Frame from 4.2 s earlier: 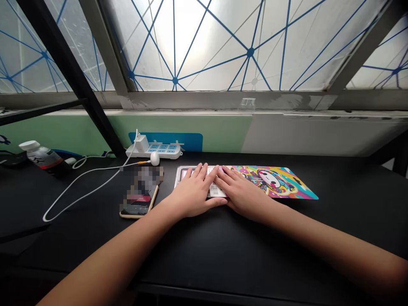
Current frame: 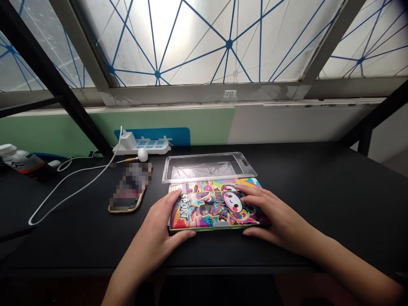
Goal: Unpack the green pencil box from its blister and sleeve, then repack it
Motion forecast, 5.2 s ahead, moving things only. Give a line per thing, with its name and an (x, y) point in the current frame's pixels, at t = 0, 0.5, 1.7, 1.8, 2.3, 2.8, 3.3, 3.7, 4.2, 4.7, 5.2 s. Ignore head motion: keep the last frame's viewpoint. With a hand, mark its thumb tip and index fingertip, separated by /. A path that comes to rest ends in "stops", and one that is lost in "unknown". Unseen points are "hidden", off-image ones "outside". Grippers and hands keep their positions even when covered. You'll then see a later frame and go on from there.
green cartoon pencil box: (217, 209) (221, 208) (222, 202) (222, 201) (216, 203) (213, 203) (219, 200) (220, 200) (220, 201) (210, 152) (208, 164)
left hand: (189, 226)/(181, 190) (190, 228)/(168, 180) (183, 210)/(178, 198) (185, 213)/(176, 191) (187, 221)/(179, 186) (168, 206)/(180, 191) (176, 211)/(177, 189) (174, 222)/(170, 186) (187, 222)/(172, 184) (189, 163)/(178, 143) (188, 174)/(180, 160)
right hand: (246, 228)/(241, 203) (255, 175)/(252, 187) (252, 187)/(260, 193) (250, 188)/(253, 186) (209, 190)/(213, 190) (229, 220)/(231, 220) (268, 223)/(261, 187) (264, 206)/(257, 183) (262, 211)/(257, 187) (239, 160)/(240, 148) (237, 174)/(232, 162)

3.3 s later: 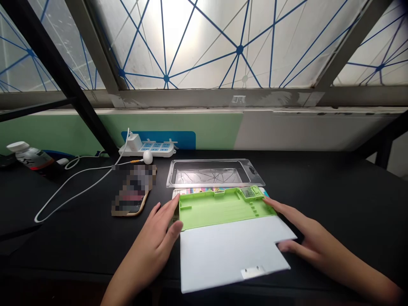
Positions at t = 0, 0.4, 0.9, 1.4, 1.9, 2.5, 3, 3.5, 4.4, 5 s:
green cartoon pencil box: (224, 210) (226, 211) (226, 211) (217, 158) (214, 171) (206, 168) (206, 168) (205, 179) (209, 180) (217, 188)
clear plastic blister tray: (214, 173) (214, 173) (214, 173) (214, 173) (214, 173) (214, 173) (208, 169) (208, 180) (213, 182) (219, 191)
printed cardboard sleeve card: (220, 191) (220, 191) (220, 191) (220, 191) (220, 191) (227, 210) (240, 224) (279, 193) (290, 189) (280, 200)
left hand: (179, 219)/(181, 195) (178, 232)/(174, 192) (190, 231)/(176, 190) (194, 169)/(184, 148) (193, 179)/(185, 164) (196, 183)/(188, 170) (192, 177)/(191, 167) (195, 182)/(195, 173) (195, 183)/(197, 173) (209, 206)/(211, 181)
right hand: (277, 238)/(270, 199) (272, 219)/(265, 194) (270, 224)/(264, 198) (247, 169)/(248, 155) (244, 183)/(239, 170) (231, 233)/(217, 199) (234, 199)/(243, 200) (264, 174)/(271, 181) (264, 173)/(267, 175) (250, 179)/(253, 183)

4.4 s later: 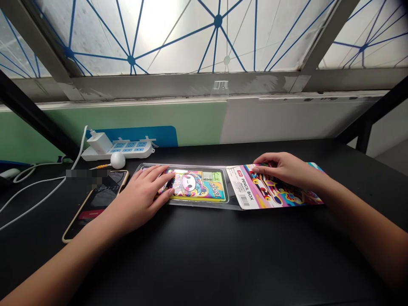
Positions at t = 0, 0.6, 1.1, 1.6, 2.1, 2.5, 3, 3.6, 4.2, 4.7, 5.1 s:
green cartoon pencil box: (186, 184) (192, 197) (194, 193) (172, 197) (180, 191) (194, 192) (196, 192) (196, 192) (194, 197) (175, 200) (157, 202)
clear plastic blister tray: (193, 186) (198, 199) (198, 195) (178, 198) (185, 192) (200, 193) (203, 194) (202, 194) (199, 199) (182, 201) (162, 203)
printed cardboard sleeve card: (279, 185) (270, 200) (285, 199) (255, 197) (275, 196) (290, 195) (294, 195) (286, 193) (273, 203) (261, 198) (247, 196)
left hand: (172, 189)/(176, 175) (186, 220)/(191, 184) (145, 171)/(163, 155) (142, 172)/(159, 153) (177, 195)/(175, 173) (173, 197)/(169, 177) (181, 201)/(184, 181) (181, 202)/(185, 180) (191, 209)/(191, 181) (155, 173)/(173, 162) (126, 167)/(157, 153)
right hand: (251, 168)/(254, 170) (236, 177)/(239, 180) (255, 184)/(249, 178) (212, 186)/(210, 170) unknown

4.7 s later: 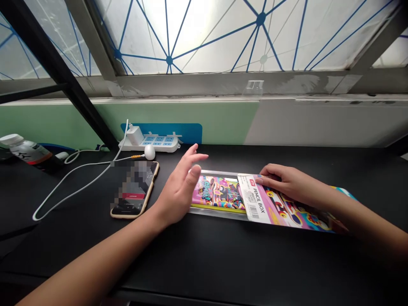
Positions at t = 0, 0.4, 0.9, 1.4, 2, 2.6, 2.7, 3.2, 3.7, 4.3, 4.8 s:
green cartoon pencil box: (222, 193) (207, 193) hidden hidden hidden (239, 169) (239, 180) (233, 188) (235, 190) (242, 190) (246, 182)
clear plastic blister tray: (224, 195) (208, 195) hidden hidden hidden (243, 169) (242, 181) (237, 191) (239, 193) (246, 191) (250, 181)
printed cardboard sleeve card: (296, 203) (278, 200) (241, 195) (245, 197) (246, 200) (240, 185) (241, 190) (239, 211) (242, 212) (240, 168) (249, 168)
left hand: (200, 167)/(210, 158) (174, 159)/(194, 149) (166, 153)/(186, 147) (170, 153)/(189, 151) (191, 173)/(182, 152) (182, 156)/(195, 165) (178, 155)/(194, 173) (215, 195)/(212, 174) (212, 204)/(214, 169) (218, 203)/(230, 177) (208, 184)/(207, 154)
right hand: (254, 180)/(260, 184) (236, 177)/(238, 172) (203, 175)/(206, 164) (280, 163)/(266, 170) (265, 184)/(262, 183) (288, 185)/(295, 180) (286, 190)/(291, 191) (273, 213)/(255, 196) (268, 203)/(261, 177) (259, 190)/(267, 172) (274, 189)/(286, 165)

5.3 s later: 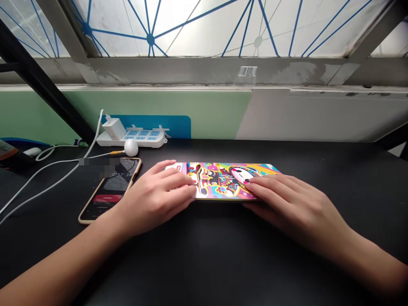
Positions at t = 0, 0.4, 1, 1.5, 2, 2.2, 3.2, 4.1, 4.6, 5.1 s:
green cartoon pencil box: hidden hidden hidden hidden hidden hidden (207, 180) (190, 176) (201, 173) (201, 173)
clear plastic blister tray: hidden hidden hidden hidden hidden hidden (210, 182) (192, 179) (208, 175) (208, 175)
printed cardboard sleeve card: (226, 181) (228, 185) (228, 178) (253, 181) (245, 177) (247, 177) (301, 194) (314, 203) (212, 222) (217, 224)
left hand: (190, 194)/(195, 196) (196, 216)/(202, 172) (179, 169)/(174, 150) (198, 181)/(196, 167) (185, 172)/(191, 166) (184, 173)/(192, 170) (189, 180)/(191, 162) (187, 178)/(194, 169) (197, 175)/(203, 167) (196, 175)/(203, 166)
right hand: (254, 201)/(245, 189) (241, 211)/(226, 186) (247, 208)/(233, 179) (226, 208)/(218, 181) (203, 189)/(188, 173) (217, 189)/(201, 175) (252, 196)/(236, 178) (281, 221)/(246, 202) (160, 244)/(152, 218) (165, 248)/(163, 241)

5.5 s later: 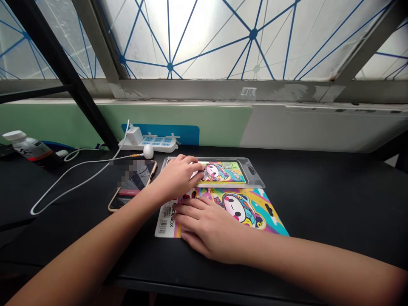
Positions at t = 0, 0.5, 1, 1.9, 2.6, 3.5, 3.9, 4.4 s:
green cartoon pencil box: (209, 172) (209, 173) (216, 173) (214, 173) (238, 211) (228, 227) (228, 219) (228, 219)
left hand: (203, 173)/(204, 170) (210, 190)/(209, 171) (214, 206)/(215, 168) (207, 173)/(205, 156) (191, 198)/(190, 191) (184, 239)/(173, 185) (181, 238)/(171, 189) (182, 227)/(185, 206)
right hand: (183, 233)/(175, 225) (220, 169)/(223, 174) (233, 179)/(232, 168) (231, 167)/(235, 167) (291, 224)/(292, 216) unknown

